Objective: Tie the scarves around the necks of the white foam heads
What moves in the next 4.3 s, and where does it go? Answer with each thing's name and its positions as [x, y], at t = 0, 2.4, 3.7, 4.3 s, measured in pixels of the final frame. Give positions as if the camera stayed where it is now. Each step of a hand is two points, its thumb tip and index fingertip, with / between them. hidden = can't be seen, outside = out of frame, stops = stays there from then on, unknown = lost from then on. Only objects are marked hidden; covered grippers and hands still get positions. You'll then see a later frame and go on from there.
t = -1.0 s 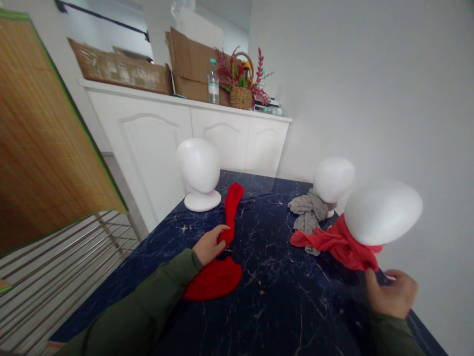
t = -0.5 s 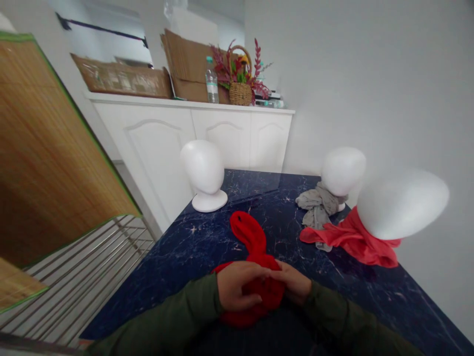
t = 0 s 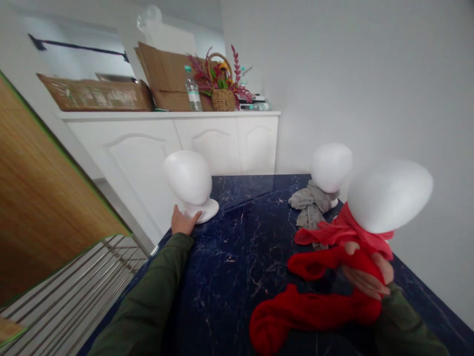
bright red scarf: [348, 297] [302, 214] [269, 284] [254, 277]
white foam head: [190, 182] [245, 213] stops
left hand: [199, 214]/[176, 206] outside/[60, 181] [255, 279]/[258, 272] [254, 270]/[259, 258]
right hand: [371, 255]/[350, 253] [368, 230]/[343, 203] [273, 260]/[272, 250] [258, 284]/[258, 262]

